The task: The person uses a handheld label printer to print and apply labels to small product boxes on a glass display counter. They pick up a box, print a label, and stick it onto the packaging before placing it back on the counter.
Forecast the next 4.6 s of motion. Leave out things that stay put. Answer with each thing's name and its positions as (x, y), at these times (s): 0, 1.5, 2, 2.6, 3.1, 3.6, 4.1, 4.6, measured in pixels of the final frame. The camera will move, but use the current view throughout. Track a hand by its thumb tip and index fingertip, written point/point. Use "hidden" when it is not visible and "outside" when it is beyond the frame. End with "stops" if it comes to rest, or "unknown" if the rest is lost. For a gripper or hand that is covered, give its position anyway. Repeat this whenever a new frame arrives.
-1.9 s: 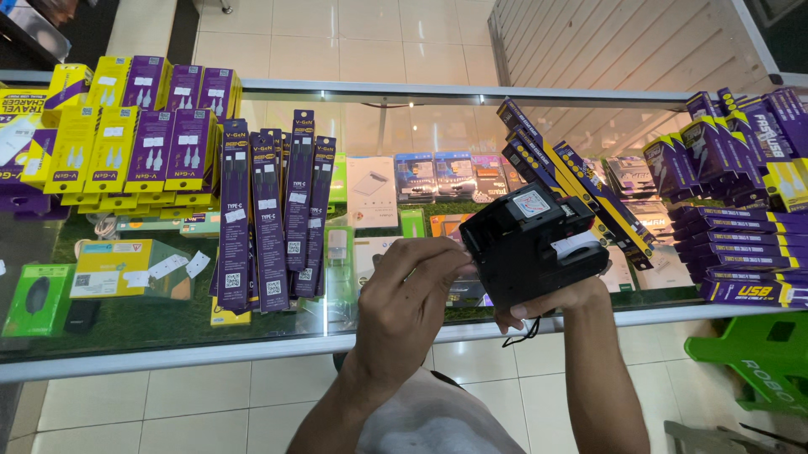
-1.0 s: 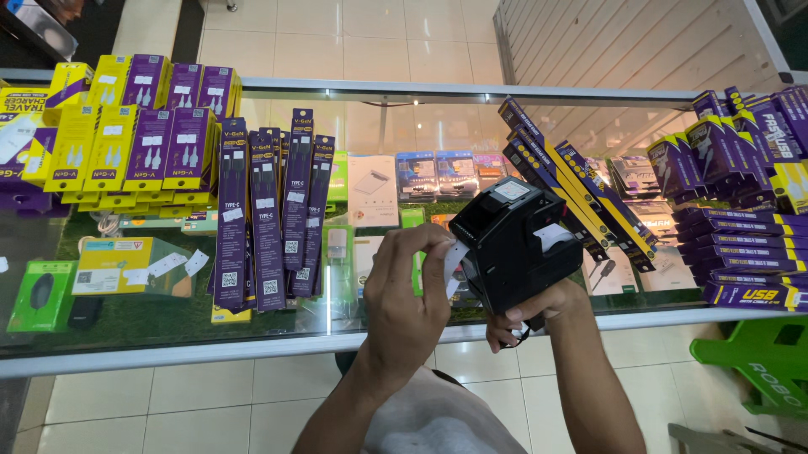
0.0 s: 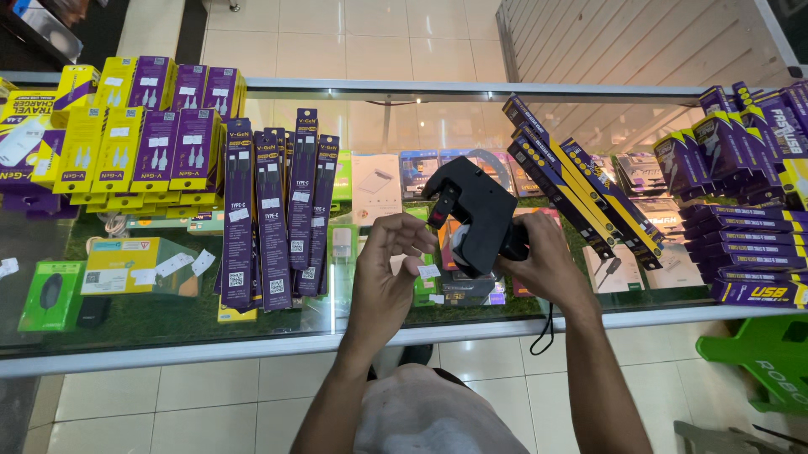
slim purple Type-C cable box: hidden hidden (586, 186) (488, 192) (408, 224) (359, 212) (358, 224) (358, 219)
small white price label: (428, 271) (492, 254) hidden hidden (402, 188) (466, 160) (371, 237) (359, 218)
left hand: (418, 259)/(420, 225) (468, 260)/(441, 216) (492, 242)/(480, 224) (464, 221)/(476, 188) (369, 233)/(397, 203) (369, 250)/(337, 226) (391, 251)/(339, 230) (384, 257)/(352, 225)
right hand: (487, 256)/(509, 236) (495, 260)/(491, 257) (555, 211)/(574, 167) (525, 199)/(538, 160) (425, 215)/(420, 186) (458, 182)/(456, 175) (382, 238)/(382, 233) (363, 216)/(365, 216)

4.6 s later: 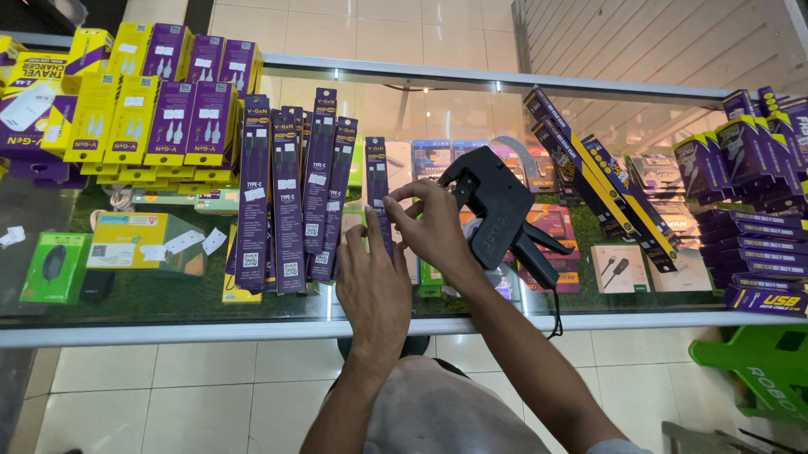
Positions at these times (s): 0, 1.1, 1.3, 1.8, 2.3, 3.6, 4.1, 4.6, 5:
black handheld price label gun: (495, 206) (495, 206) (495, 206) (500, 206) (557, 193) (535, 217) (520, 205) (515, 193) (517, 185)
slim purple Type-C cable box: (377, 206) (315, 179) (304, 184) (304, 192) stops
small white price label: (380, 204) (316, 171) (304, 175) stops
left hand: (400, 246)/(369, 212) (335, 226)/(319, 190) (322, 225)/(308, 196) (423, 212)/(396, 179) (464, 197)/(451, 166) (527, 268)/(516, 245) (508, 243)/(503, 224) (515, 230)/(497, 193) (508, 212)/(489, 184)
right hand: (383, 203)/(384, 203) (369, 218)/(373, 190) (364, 242)/(360, 215) (478, 280)/(532, 193) (519, 250)/(514, 227) (547, 275)/(515, 268) (549, 248)/(517, 251) (547, 213)/(512, 268) (539, 215)/(513, 279)

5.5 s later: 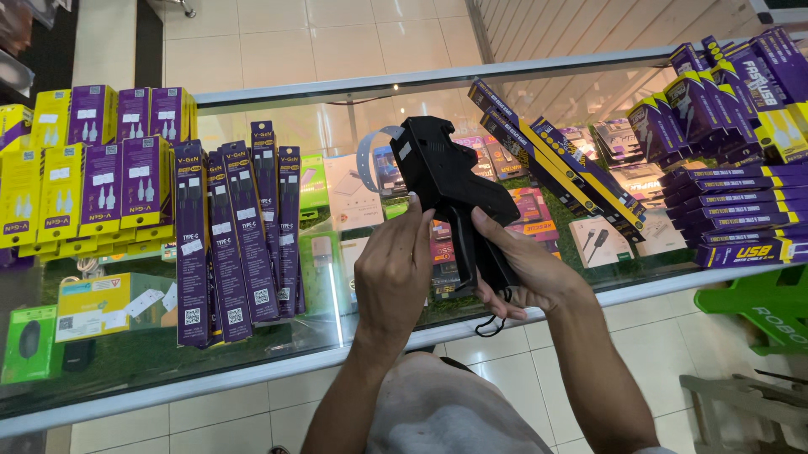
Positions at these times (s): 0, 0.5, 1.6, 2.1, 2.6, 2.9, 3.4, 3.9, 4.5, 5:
black handheld price label gun: (452, 187) (450, 183) (451, 215) (439, 213) (447, 198) (445, 196) (454, 190) (429, 205) (426, 218) (420, 209)
left hand: (431, 214)/(422, 197) (414, 220)/(403, 212) (413, 227)/(384, 188) (403, 214)/(378, 174) (434, 238)/(397, 202) (441, 240)/(408, 205) (436, 233)/(393, 175) (404, 212)/(319, 187) (407, 220)/(337, 185) (400, 257)/(379, 202)
right hand: (486, 228)/(467, 272) (488, 226)/(476, 259) (491, 253)/(469, 271) (475, 244)/(464, 267) (471, 225)/(454, 257) (472, 225)/(456, 258) (451, 228)/(444, 256) (462, 228)/(457, 265) (410, 294)/(411, 198) (406, 248)/(403, 179)

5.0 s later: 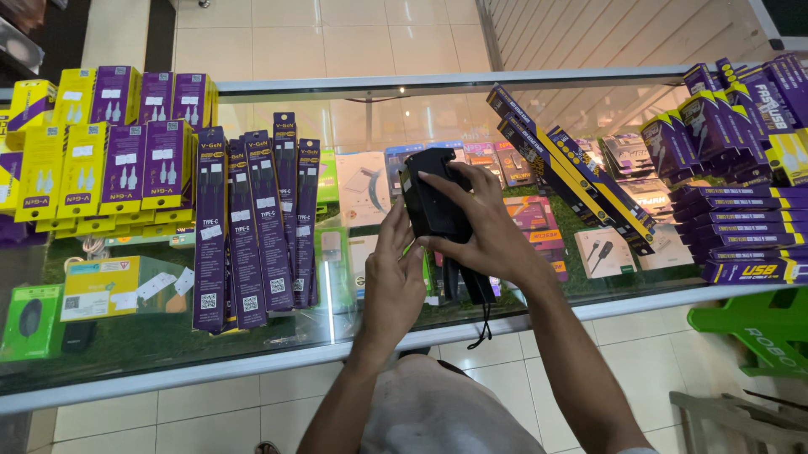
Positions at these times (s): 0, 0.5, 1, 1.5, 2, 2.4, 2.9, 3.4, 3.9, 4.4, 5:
black handheld price label gun: (439, 208) (435, 210) (435, 208) (435, 206) (446, 211) (449, 210) (454, 212) (461, 200) (468, 220) (466, 235) (464, 240)
left hand: (417, 255)/(399, 199) (425, 245)/(408, 204) (430, 248)/(408, 198) (424, 244)/(404, 202) (362, 244)/(361, 191) (376, 225)/(393, 186) (372, 214)/(396, 177) (436, 218)/(409, 172) (421, 205)/(392, 183) (418, 215)/(391, 192) (420, 226)/(391, 213)
right hand: (422, 247)/(424, 178) (418, 248)/(413, 185) (415, 248)/(414, 182) (417, 234)/(416, 183) (439, 248)/(425, 199) (432, 244)/(426, 205) (463, 243)/(432, 204) (473, 217)/(456, 159) (501, 225)/(465, 182) (511, 249)/(466, 201) (475, 265)/(457, 208)

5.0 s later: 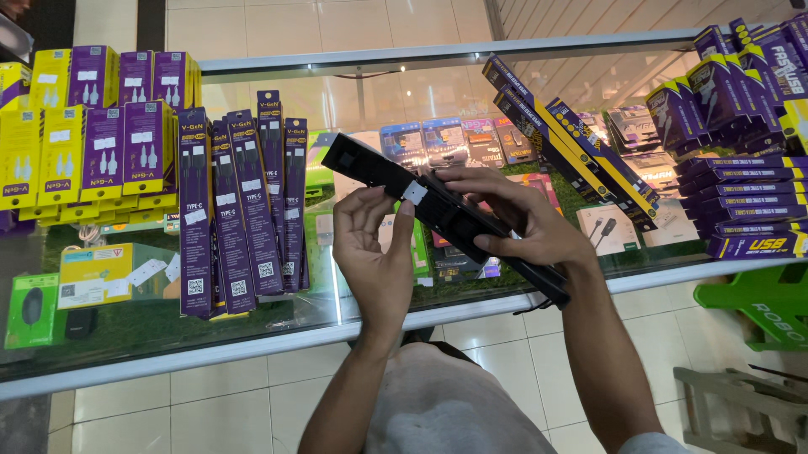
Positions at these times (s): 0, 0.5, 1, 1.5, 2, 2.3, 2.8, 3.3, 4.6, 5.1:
black handheld price label gun: (454, 219) (451, 227) (453, 226) (451, 218) (448, 208) (448, 203) (455, 199) (459, 192) stops
left hand: (409, 206)/(378, 193) (393, 197)/(350, 188) (416, 204)/(423, 185) (410, 189)/(403, 183) (402, 178)/(402, 175) (401, 172)/(405, 171) (396, 184)/(411, 166) (414, 189)/(396, 181) (449, 235)/(454, 227) (456, 237)/(451, 223)
right hand: (467, 246)/(447, 187) (468, 253)/(447, 198) (465, 253)/(444, 198) (458, 239)/(437, 185) (453, 232)/(433, 180) (449, 226)/(434, 173) (459, 221)/(443, 170) (462, 217)/(442, 168) (448, 223)/(445, 140) (471, 196)/(459, 133)

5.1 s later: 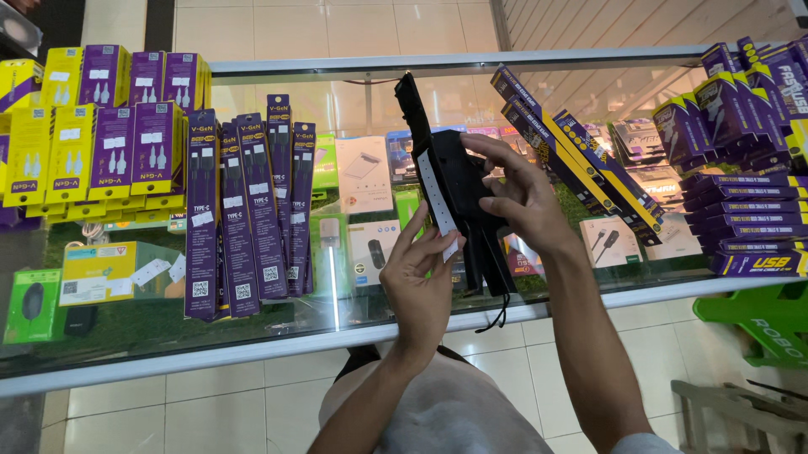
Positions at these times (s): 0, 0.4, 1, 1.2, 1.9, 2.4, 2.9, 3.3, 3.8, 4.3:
left hand: (461, 246)/(456, 233) (469, 244)/(466, 232) (465, 244)/(467, 233) (427, 223)/(429, 212) (429, 184)/(422, 158) (430, 173)/(446, 161) (451, 207)/(456, 185) (465, 235)/(474, 217) (465, 240)/(477, 220) (462, 250)/(469, 228)
right hand: (477, 206)/(466, 142) (441, 217)/(447, 147) (450, 209)/(455, 155) (470, 194)/(472, 148) (475, 216)/(476, 162) (472, 222)/(470, 171) (471, 224)/(468, 172) (462, 227)/(463, 175) (481, 240)/(467, 176) (461, 210)/(469, 166)

